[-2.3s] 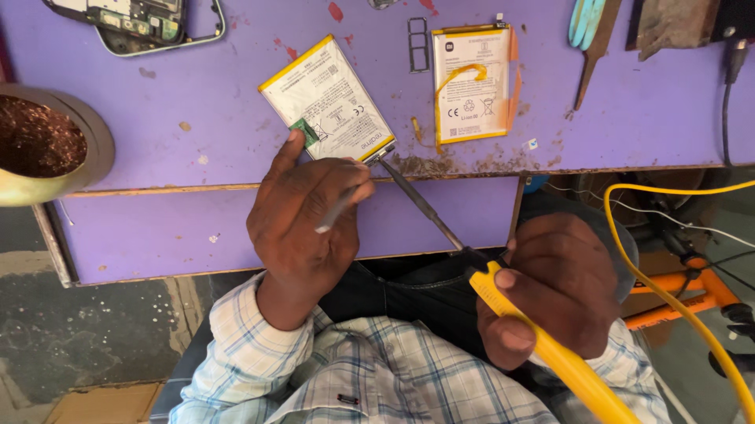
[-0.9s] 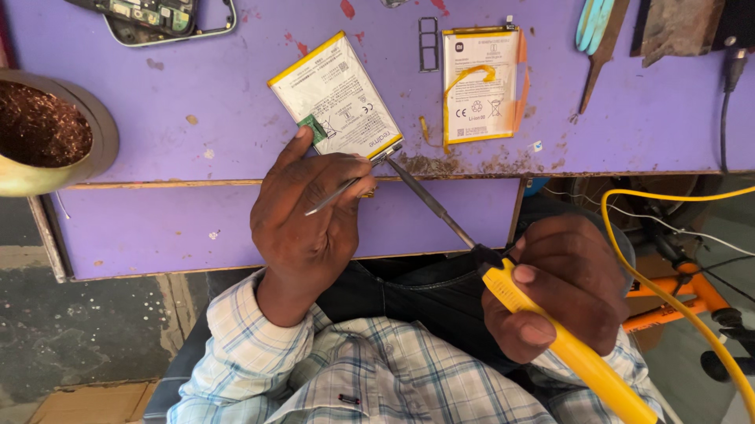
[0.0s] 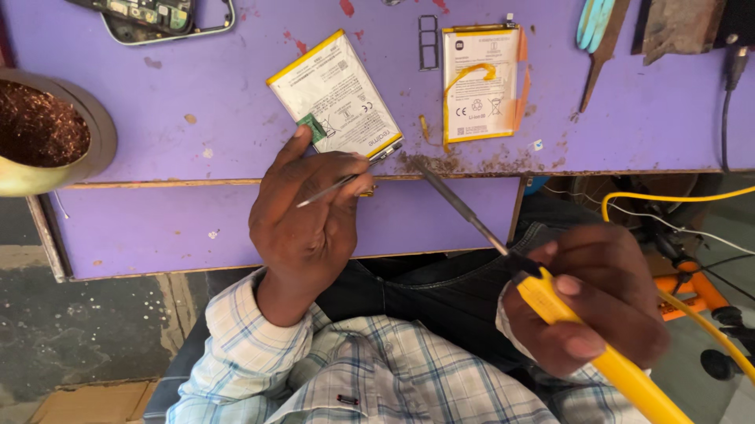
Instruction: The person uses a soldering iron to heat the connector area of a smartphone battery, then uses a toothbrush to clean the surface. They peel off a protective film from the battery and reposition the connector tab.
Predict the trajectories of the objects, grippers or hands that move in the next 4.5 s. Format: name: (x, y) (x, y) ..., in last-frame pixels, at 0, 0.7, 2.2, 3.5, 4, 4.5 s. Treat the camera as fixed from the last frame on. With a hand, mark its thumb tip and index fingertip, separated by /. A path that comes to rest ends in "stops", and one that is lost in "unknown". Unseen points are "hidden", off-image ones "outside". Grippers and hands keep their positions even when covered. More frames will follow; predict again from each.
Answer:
yellow soldering iron: (547, 302) (591, 302) outside stops
white battery with green sticker: (335, 99) (337, 94) (356, 66) (335, 51) (343, 41) (343, 41)
metal tweezers: (332, 187) (327, 182) (314, 149) (349, 97) outside outside
blue and yellow toothbrush: (587, 24) (587, 24) (587, 24) outside outside outside
left hand: (368, 174)/(362, 177) (353, 169)/(356, 167) (380, 142)/(368, 129) (372, 150)/(363, 132) (312, 59)/(318, 2) (337, 30)/outside
right hand: (525, 300)/(570, 277) (585, 289)/(624, 277) (735, 80)/(745, 85) outside/(721, 26) (691, 64)/outside outside

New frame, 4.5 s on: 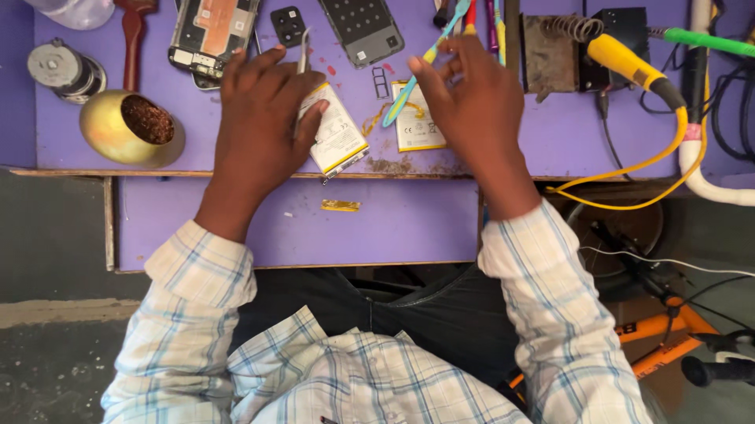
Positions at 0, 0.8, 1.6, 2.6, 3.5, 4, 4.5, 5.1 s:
white battery with green sticker: (334, 131) (334, 131) (334, 131) (334, 131) (357, 136) (370, 120) (360, 133) (358, 131)
metal tweezers: (303, 57) (321, 70) stops
blue and yellow toothbrush: (429, 57) (369, 104) outside outside (439, 212) (424, 200) (392, 217) (405, 205)
left hand: (321, 109)/(316, 80) outside outside outside (329, 161)/(378, 118) (358, 170)/(379, 126) (355, 180)/(369, 134) (349, 177)/(365, 132)
right hand: (416, 73)/(444, 58) (345, 78)/(353, 7) outside outside (433, 195)/(447, 150) (414, 188)/(421, 147) (386, 201)/(379, 165) (394, 190)/(393, 154)

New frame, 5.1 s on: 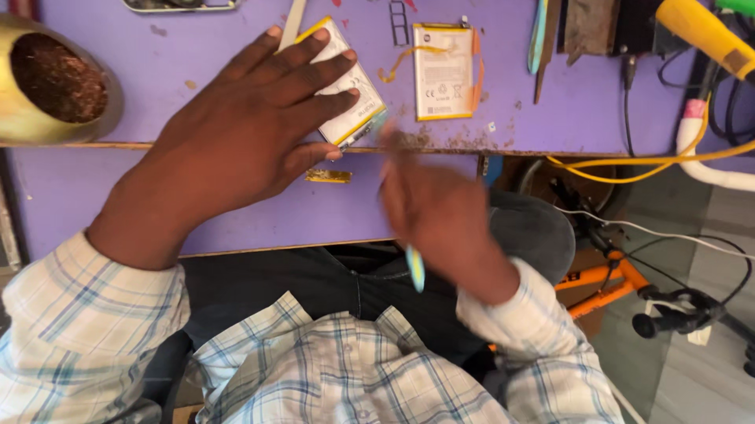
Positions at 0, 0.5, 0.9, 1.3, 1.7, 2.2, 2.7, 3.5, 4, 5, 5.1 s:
white battery with green sticker: (340, 86) (341, 86) (341, 87) (339, 87) (345, 91) (344, 88) (344, 92) (361, 111) (396, 51) (368, 266) (369, 268)
blue and yellow toothbrush: (399, 203) (383, 216) (383, 207) (398, 198) (413, 192) (365, 242) (362, 238) (493, 96) stops
left hand: (327, 161)/(354, 97) (329, 160)/(353, 96) (327, 160)/(351, 96) (327, 163)/(352, 100) (325, 157)/(354, 101) (318, 139)/(354, 96) (317, 143)/(354, 99) (335, 109)/(392, 87) (419, 64)/(413, 23) (359, 254)/(360, 221) (360, 255)/(362, 224)
right hand: (384, 177)/(389, 131) (371, 184)/(379, 136) (372, 184)/(380, 141) (395, 174)/(403, 134) (397, 162)/(415, 116) (353, 215)/(357, 163) (349, 242)/(357, 224) (552, 92)/(594, 62) (481, 160)/(513, 133) (399, 237)/(396, 205) (399, 236)/(395, 206)

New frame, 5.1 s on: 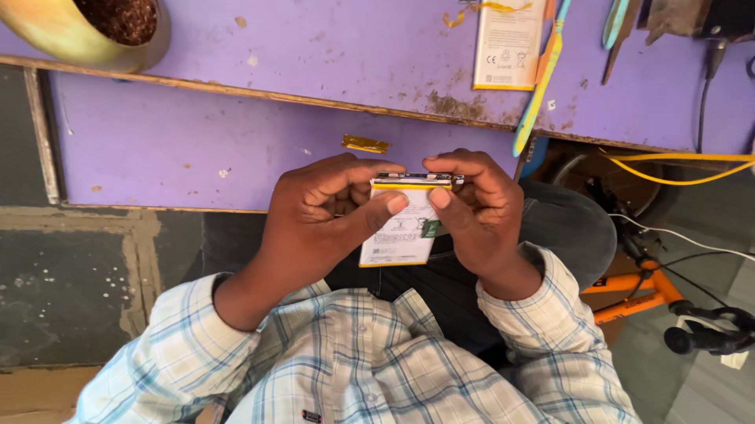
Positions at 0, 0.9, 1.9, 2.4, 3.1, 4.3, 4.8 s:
white battery with green sticker: (402, 221) (400, 225) (399, 209) (394, 213) (359, 250) (353, 243) (355, 245)
left hand: (397, 204)/(401, 174) (395, 209)/(397, 174) (392, 205)/(393, 179) (388, 197)/(387, 184) (351, 221)/(353, 217) (345, 209)/(347, 206) (348, 212)/(350, 209)
right hand: (436, 192)/(435, 163) (433, 198)/(434, 184) (424, 197)/(414, 187) (414, 199)/(415, 189) (382, 237)/(382, 233) (386, 160)/(386, 148) (387, 151)/(390, 145)

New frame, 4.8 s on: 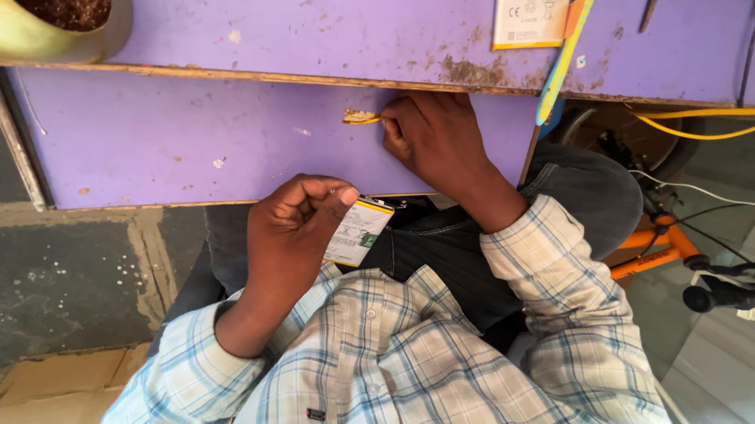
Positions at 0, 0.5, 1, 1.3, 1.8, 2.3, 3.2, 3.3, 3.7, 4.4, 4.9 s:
short golden-yellow tape strip: (365, 117) (375, 152) (361, 192) (361, 193) (366, 199) (365, 192) (360, 193) (359, 192) stops
left hand: (349, 196)/(350, 192) (357, 202)/(343, 171) (347, 195)/(336, 151) (349, 199)/(348, 167) (346, 197)/(354, 188) (345, 194)/(351, 192) (351, 199)/(347, 193) (351, 198)/(345, 193) (352, 200)/(346, 192) (347, 198)/(342, 187) (343, 195)/(336, 184)
right hand: (389, 123)/(392, 117) (400, 155)/(397, 164) (386, 190)/(384, 198) (386, 190)/(383, 200) (388, 197)/(388, 206) (392, 203)/(376, 178) (368, 201)/(370, 185) (371, 199)/(374, 186) (380, 197)/(372, 189) (368, 196)/(372, 183) (378, 181)/(380, 169)

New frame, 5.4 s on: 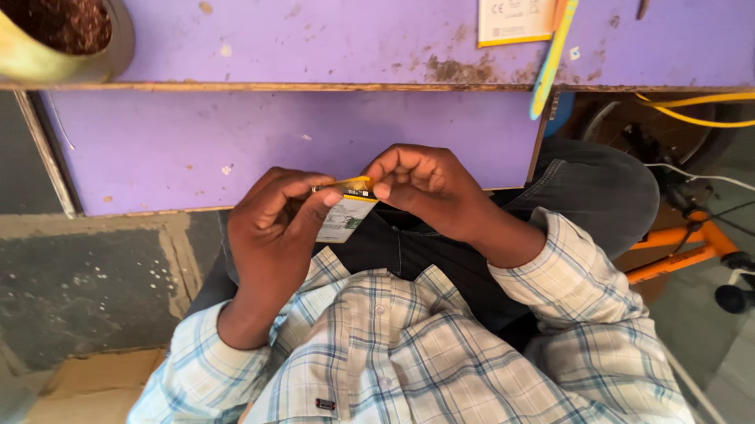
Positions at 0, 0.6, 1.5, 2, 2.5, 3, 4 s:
white battery with green sticker: (344, 217) (365, 216) hidden hidden (394, 203) hidden hidden
short golden-yellow tape strip: (348, 184) (370, 165) (398, 158) (405, 158) (407, 151) (383, 136) hidden
left hand: (332, 195)/(329, 185) (353, 187)/(337, 156) (383, 180)/(403, 154) (387, 168)/(398, 149) (392, 162)/(399, 143) (395, 169)/(400, 145) (387, 177)/(393, 150)
right hand: (380, 189)/(369, 185) (394, 179)/(399, 170) (412, 188)/(417, 171) (415, 169)/(431, 158) (412, 168)/(417, 147) (408, 169)/(412, 153) (406, 171)/(414, 153)

